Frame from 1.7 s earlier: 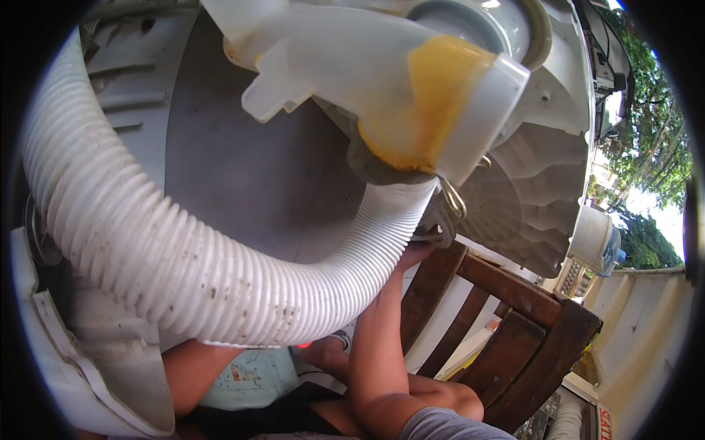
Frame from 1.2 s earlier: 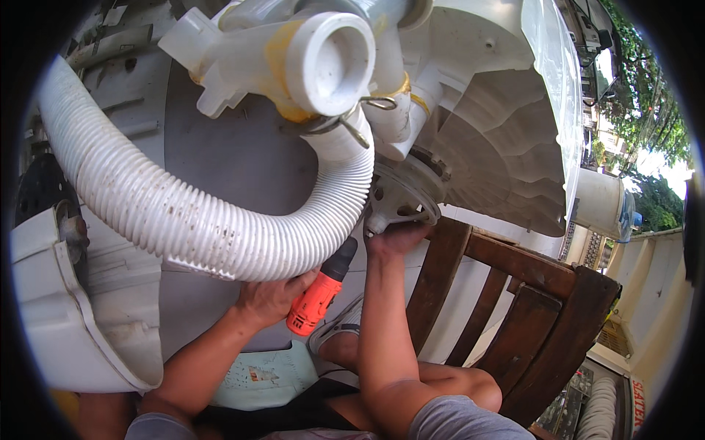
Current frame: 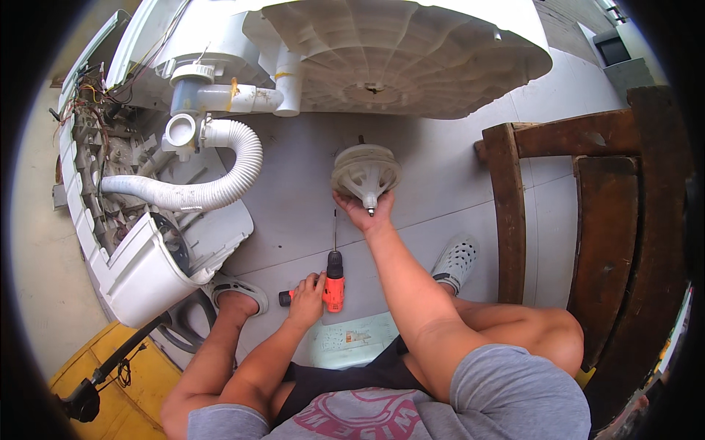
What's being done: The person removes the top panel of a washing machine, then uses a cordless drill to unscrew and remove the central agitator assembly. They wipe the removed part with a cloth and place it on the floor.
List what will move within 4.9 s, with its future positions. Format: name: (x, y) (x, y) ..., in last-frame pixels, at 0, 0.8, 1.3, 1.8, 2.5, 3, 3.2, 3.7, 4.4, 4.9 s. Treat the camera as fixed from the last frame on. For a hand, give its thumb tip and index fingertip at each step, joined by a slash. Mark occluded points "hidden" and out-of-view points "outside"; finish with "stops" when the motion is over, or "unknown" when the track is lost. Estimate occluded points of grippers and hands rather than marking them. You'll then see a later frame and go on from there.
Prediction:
white round gearbox with metal shaft: (366, 176) (343, 176) (341, 181) (335, 169) (347, 147) (360, 163) (361, 165) (352, 164) (362, 163) (346, 159)
black rubber seal ring: hidden (346, 178) (340, 182) (332, 147) (329, 142) (348, 152) (350, 154) (338, 157) hidden hidden
small metal screws: hidden hidden hidden hidden hidden hidden (292, 193) (301, 182) (330, 150) hidden
left hand: (319, 299)/(322, 273) (311, 165)/(317, 155) (316, 165)/(319, 158) (306, 155)/(317, 150) (330, 176)/(327, 174) (306, 173)/(308, 173) (287, 182)/(286, 180) (270, 200)/(273, 181) (263, 179)/(326, 138) unknown
right hand: (386, 172)/(358, 163) (370, 154)/(358, 153) (359, 162)/(354, 166) (354, 151)/(355, 162) (351, 159)/(365, 164) (370, 165)/(380, 171) (373, 166)/(383, 172) (370, 167)/(381, 171) (361, 163)/(369, 168) (344, 156)/(349, 167)

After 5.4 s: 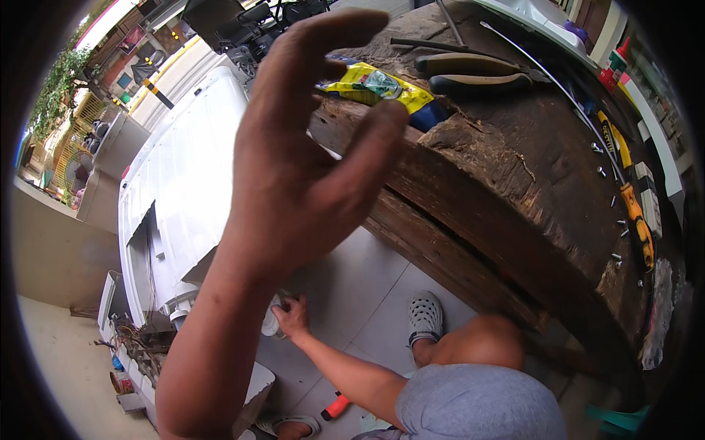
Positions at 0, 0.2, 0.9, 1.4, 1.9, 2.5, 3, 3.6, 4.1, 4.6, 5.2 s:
white round gearbox with metal shaft: (272, 316) (281, 314) (314, 310) (307, 307) (309, 310) (309, 310) (309, 310) (309, 310) (320, 313) (321, 323) (298, 312)
black rubber seal ring: hidden (269, 314) (291, 310) (279, 307) (280, 310) (280, 310) (280, 310) (280, 310) hidden hidden (294, 318)
left hand: (365, 134)/(359, 59) (226, 268)/(218, 250) (259, 316)/(250, 312) (302, 324)/(301, 319) (300, 324)/(296, 321) (299, 307)/(295, 302) (307, 294)/(305, 289) (280, 297)/(287, 293) (297, 332)/(303, 331) (314, 321)/(316, 313) (303, 312)/(306, 316)
right hand: (272, 306)/(281, 306) (280, 306)/(290, 306) (335, 301)/(343, 300) (329, 290)/(335, 272) (325, 292)/(324, 282) (295, 287)/(296, 280) (313, 276)/(317, 271) (289, 297)/(289, 288) (319, 305)/(314, 296) (319, 316)/(316, 308) (325, 300)/(318, 294)

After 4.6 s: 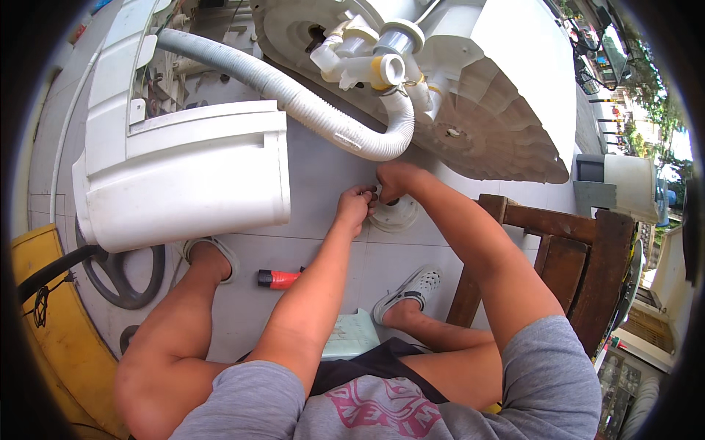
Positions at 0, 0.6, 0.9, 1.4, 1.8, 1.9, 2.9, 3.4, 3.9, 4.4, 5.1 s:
white round gearbox with metal shaft: (394, 211) (393, 179) (398, 179) (398, 181) (391, 186) (390, 187) (394, 182) (419, 179) (524, 176) (582, 214) (577, 186)
black rubber seal ring: hidden (405, 188) (410, 191) (412, 192) (403, 198) (402, 199) (408, 191) (429, 177) (542, 150) (599, 221) (584, 171)
left hand: (369, 192)/(376, 190) (386, 181)/(367, 180) (398, 190)/(373, 178) (393, 192)/(369, 183) (381, 198)/(362, 187) (380, 199)/(360, 189) (391, 192)/(368, 185) (396, 176)/(384, 193) (475, 137)/(461, 183) (479, 177)/(490, 165) (497, 149)/(479, 119)
right hand: (389, 200)/(390, 190) (414, 200)/(413, 188) (411, 199)/(417, 193) (414, 205)/(419, 198) (435, 210)/(436, 207) (424, 208)/(425, 205) (440, 206)/(441, 208) (412, 191)/(415, 186) (533, 146)/(520, 132) (448, 187)/(435, 187) (504, 213)/(488, 239)

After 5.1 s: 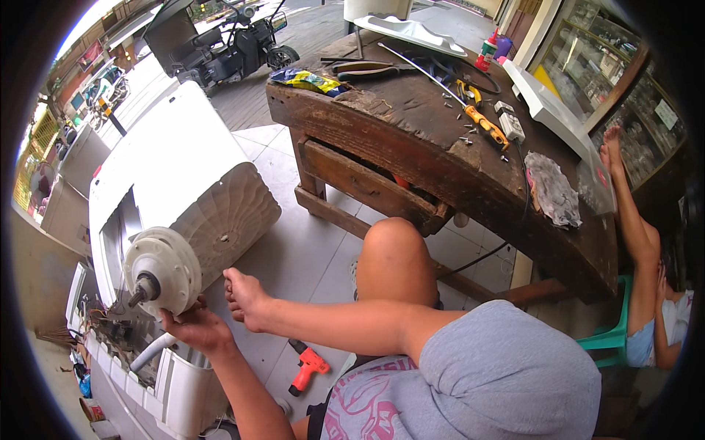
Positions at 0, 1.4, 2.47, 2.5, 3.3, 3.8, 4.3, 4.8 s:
white round gearbox with metal shaft: (162, 272) (268, 318) stops
long screwdriver with orange and black handle: (464, 106) (465, 101) (218, 384) (221, 389) (224, 360) (209, 334) (199, 345) (249, 385)
black rubber seal ring: (148, 286) (267, 304) (258, 305) stops
left hand: (158, 309)/(166, 286) (261, 315)/(275, 331) (221, 397)/(207, 385) (223, 404)/(210, 391) (214, 370)/(213, 356) (197, 331)/(201, 327) (191, 343)/(189, 339) (247, 388)/(242, 383)
right hand: (224, 264)/(230, 284) (473, 99)/(479, 102) (256, 301)/(263, 306) (268, 302)/(277, 307) (267, 313)/(283, 317) stops

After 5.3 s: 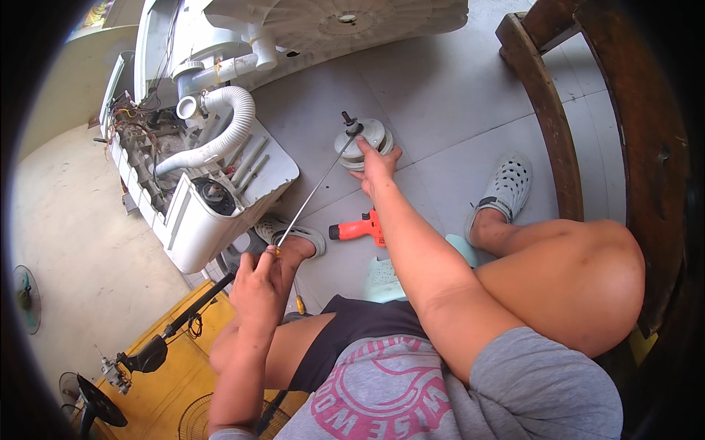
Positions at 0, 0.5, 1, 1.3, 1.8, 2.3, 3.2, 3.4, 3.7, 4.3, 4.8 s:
white round gearbox with metal shaft: (363, 144) (363, 133) (365, 134) (369, 135) (368, 135) (367, 137) (367, 137) (365, 137) (365, 139) (367, 132) (378, 133)
long screwdriver with orange and black handle: (281, 242) (318, 244) (298, 253) (300, 246) (264, 228) (265, 230) (305, 215) (300, 214) (298, 214) (292, 234) (292, 234)
black rubber seal ring: (354, 129) (354, 129) (354, 129) (354, 129) (354, 129) (354, 129) (364, 116) (363, 116) (365, 106) (365, 114) (331, 96)
left hand: (279, 263)/(274, 252) (322, 254)/(315, 247) (314, 257)/(306, 251) (308, 253)/(300, 244) (277, 242)/(270, 231) (290, 250)/(282, 240) (320, 231)/(315, 227) (319, 231)/(317, 230) (320, 226)/(321, 227) (359, 137)/(338, 118) (345, 110)/(334, 90)
right hand: (358, 139)/(385, 145) (361, 125)/(381, 134) (360, 130)/(385, 135) (366, 125)/(389, 137) (366, 121)/(386, 130) (363, 126)/(392, 133) (368, 123)/(378, 115) (367, 129)/(379, 120) (364, 134)/(378, 119) (361, 137)/(408, 119) (372, 130)/(399, 130)

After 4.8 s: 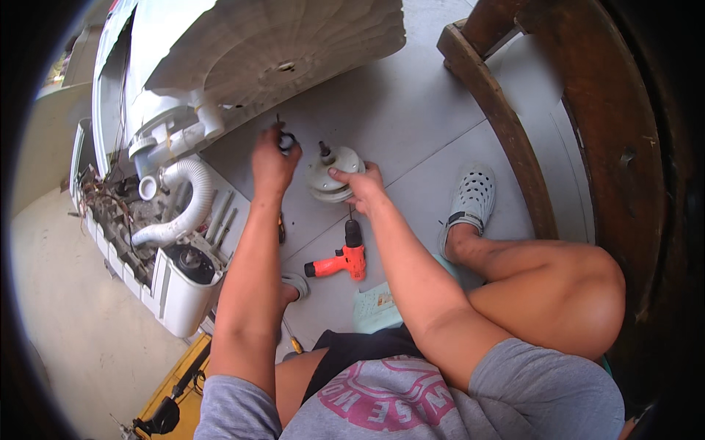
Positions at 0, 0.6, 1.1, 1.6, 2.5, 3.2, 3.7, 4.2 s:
white round gearbox with metal shaft: (335, 174) (433, 112) (437, 100) stops
black rubber seal ring: (285, 141) (287, 179) (206, 210) (210, 168) (298, 76) hidden hidden (228, 181)
stained grey and pink cloth: hidden hidden hidden hidden (219, 252) (259, 228) (262, 246) (264, 243)
left hand: (300, 156)/(286, 136) (286, 216)/(244, 171) (204, 257)/(179, 218) (211, 199)/(196, 185) (195, 275)/(133, 238) (235, 253)/(163, 217) (236, 276)/(184, 235) (178, 235)/(180, 231)
right hand: (329, 170)/(357, 163) (436, 112)/(423, 119) (200, 154)/(211, 149) unknown

